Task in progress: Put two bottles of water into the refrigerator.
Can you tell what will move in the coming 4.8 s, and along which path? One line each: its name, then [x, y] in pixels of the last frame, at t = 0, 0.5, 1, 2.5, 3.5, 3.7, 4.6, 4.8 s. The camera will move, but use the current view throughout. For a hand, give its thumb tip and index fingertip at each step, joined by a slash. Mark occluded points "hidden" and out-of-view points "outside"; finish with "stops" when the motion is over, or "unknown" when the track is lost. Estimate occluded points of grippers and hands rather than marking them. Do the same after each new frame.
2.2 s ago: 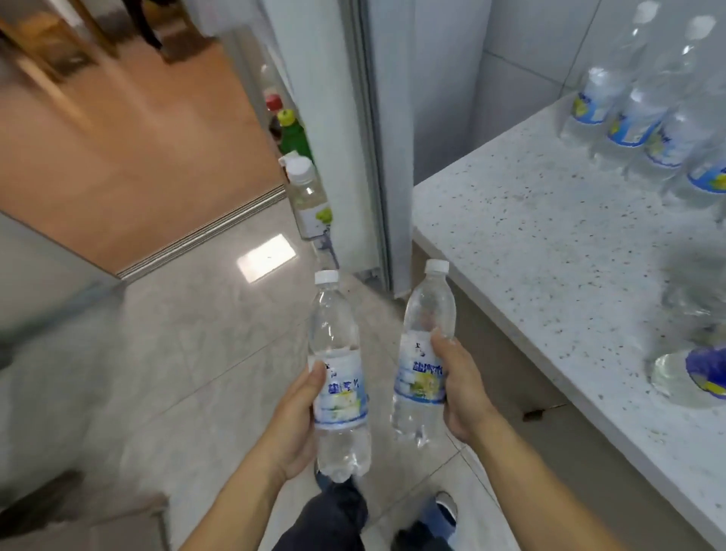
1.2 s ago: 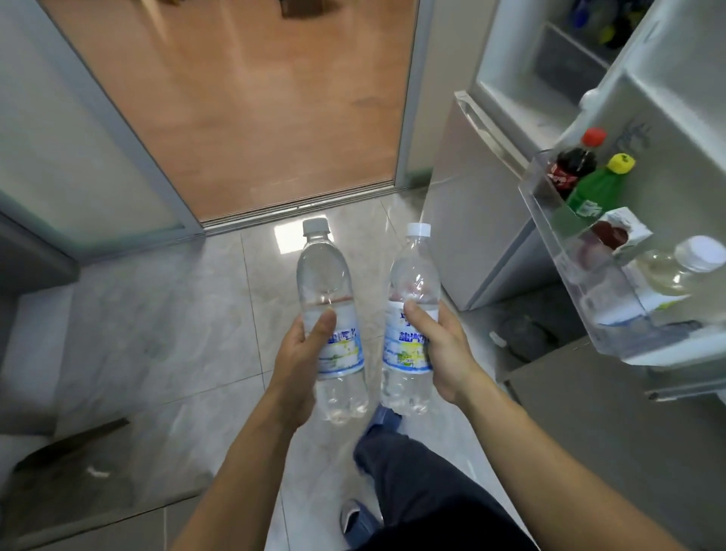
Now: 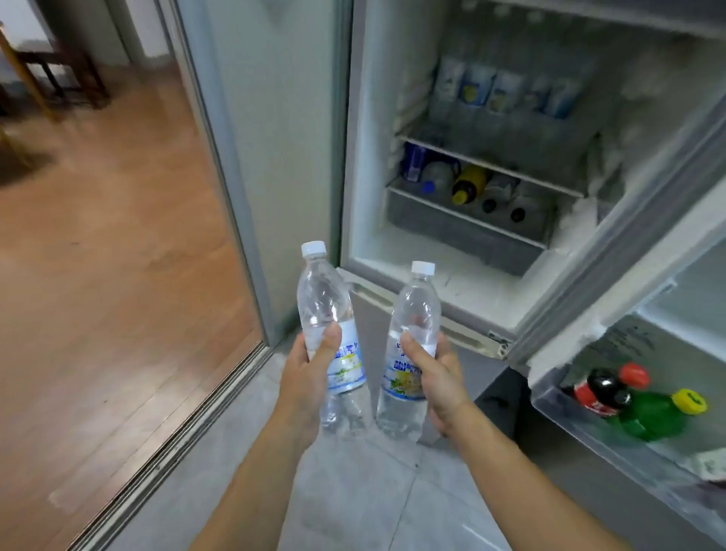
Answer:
clear water bottle with pale label: [332, 341] [414, 201] [461, 120] [475, 91] [480, 90] [482, 91] [481, 90] [489, 91]
clear water bottle with blue lemon label: [408, 352] [476, 235] [546, 139] [548, 111] [586, 100] [593, 98] [588, 103] [588, 102]
left hand: [339, 328]/[341, 325] [424, 199]/[431, 201] [470, 132]/[463, 123] [486, 111]/[471, 81] [488, 114]/[478, 82] [489, 117]/[479, 82] [489, 114]/[476, 83] [497, 114]/[486, 86]
right hand: [399, 338]/[404, 329] [468, 224]/[480, 221] [533, 131]/[553, 130] [525, 114]/[550, 116] unknown

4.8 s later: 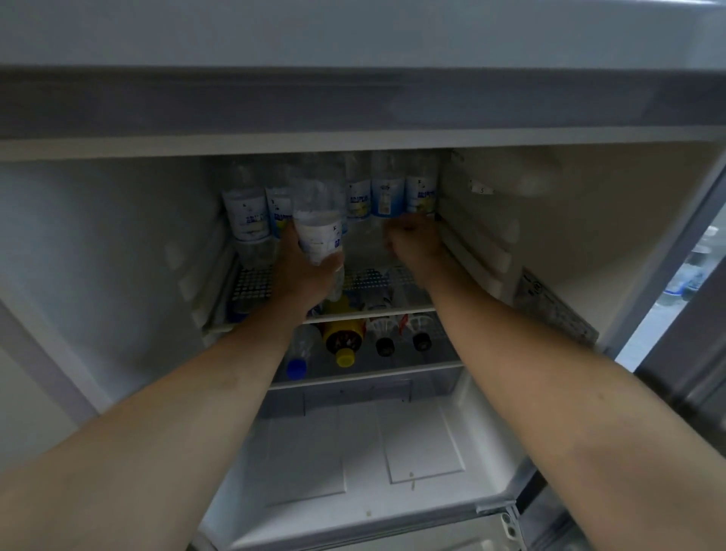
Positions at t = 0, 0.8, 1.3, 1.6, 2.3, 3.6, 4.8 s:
clear water bottle with pale label: [319, 229] [378, 206] [366, 206] [366, 212] [366, 212] hidden hidden
left hand: [342, 250]/[306, 217] [299, 275]/[294, 247] [303, 288]/[299, 255] [326, 296]/[323, 274] [399, 421]/[412, 428] outside outside
right hand: [385, 227]/[384, 233] [355, 224]/[384, 210] [343, 220]/[372, 207] [369, 226]/[379, 220] [457, 426]/[458, 425] unknown

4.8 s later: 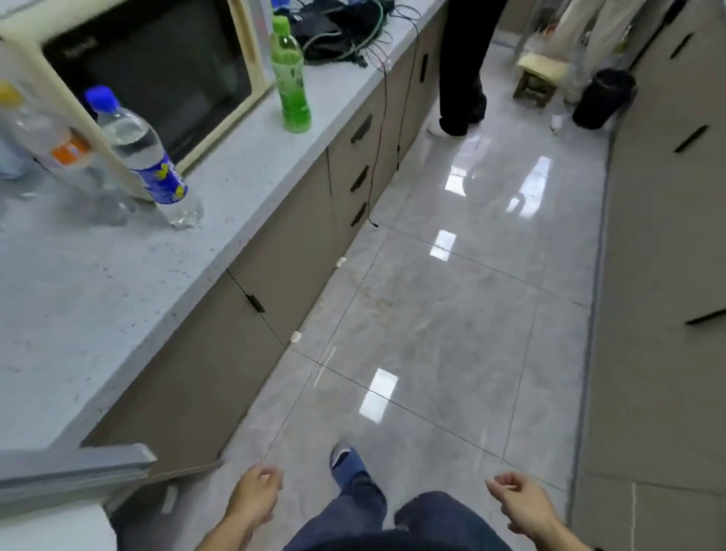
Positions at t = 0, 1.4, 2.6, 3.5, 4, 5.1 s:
clear water bottle with white cap: hidden outside outside outside [1, 265] outside
clear water bottle with white cap: hidden outside outside [11, 212] [64, 216] outside
left hand: [277, 471]/[280, 481] outside outside [55, 260]/outside [80, 266]/[15, 284] outside
right hand: [487, 489]/[497, 496] outside outside [21, 248]/[12, 207] [74, 249]/[59, 211] outside

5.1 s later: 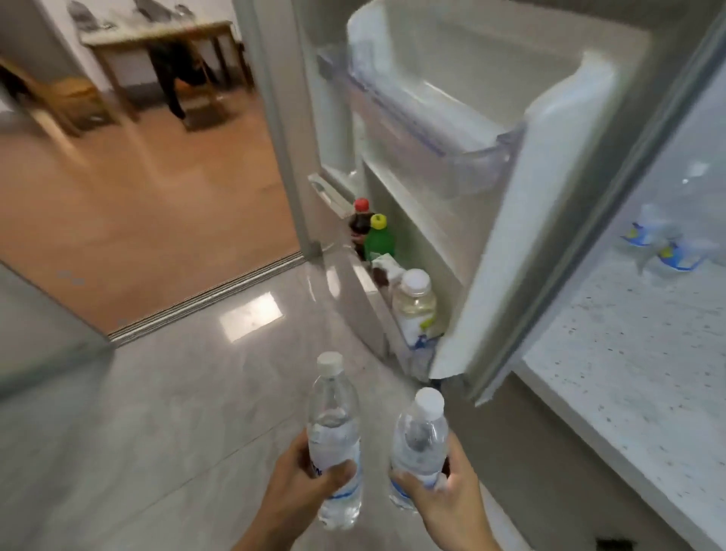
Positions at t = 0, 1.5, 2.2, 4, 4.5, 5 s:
clear water bottle with white cap: [335, 443] [158, 239] [222, 181] [404, 37] [410, 44] [413, 45]
clear water bottle with white cap: [419, 451] [215, 237] [251, 201] [412, 34] stops
left hand: [361, 475]/[342, 434] [173, 252]/[164, 243] [223, 193]/[223, 179] [398, 33]/[394, 21] [398, 41]/[398, 36] [383, 56]/[389, 49]
right hand: [392, 486]/[411, 429] [199, 249]/[218, 236] [238, 209]/[256, 199] [400, 28]/[424, 25] [403, 45]/[428, 40] [408, 56]/[429, 46]

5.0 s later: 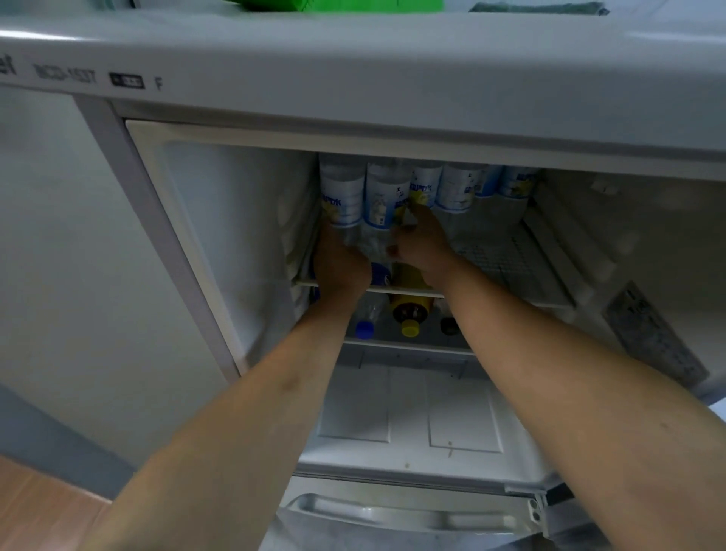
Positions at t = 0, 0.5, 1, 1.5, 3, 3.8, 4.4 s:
left hand: [349, 245]/[339, 225] [358, 352]/[369, 345] outside outside outside outside outside
right hand: [390, 228]/[406, 201] [437, 325]/[437, 316] outside outside unknown

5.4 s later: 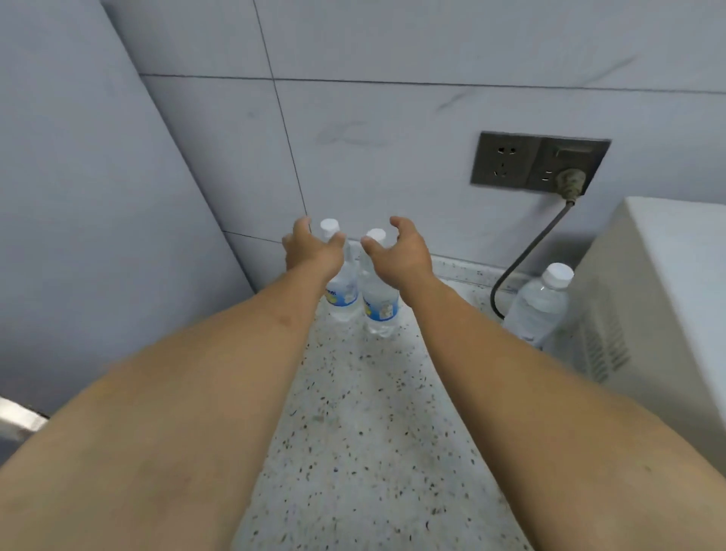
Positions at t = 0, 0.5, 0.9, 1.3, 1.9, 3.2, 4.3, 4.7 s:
clear water bottle with blue lemon label: [339, 276] [345, 285] [343, 380] [347, 491] [337, 442] outside outside outside
clear water bottle with blue lemon label: [380, 289] [378, 301] [407, 404] [438, 550] [413, 486] outside outside outside
left hand: [338, 229]/[306, 217] [350, 270]/[341, 263] [352, 389]/[344, 369] [346, 513]/[338, 483] [390, 517]/[340, 457] unknown
right hand: [365, 236]/[389, 222] [372, 287]/[379, 278] [406, 409]/[421, 408] outside outside/[428, 493] outside unknown

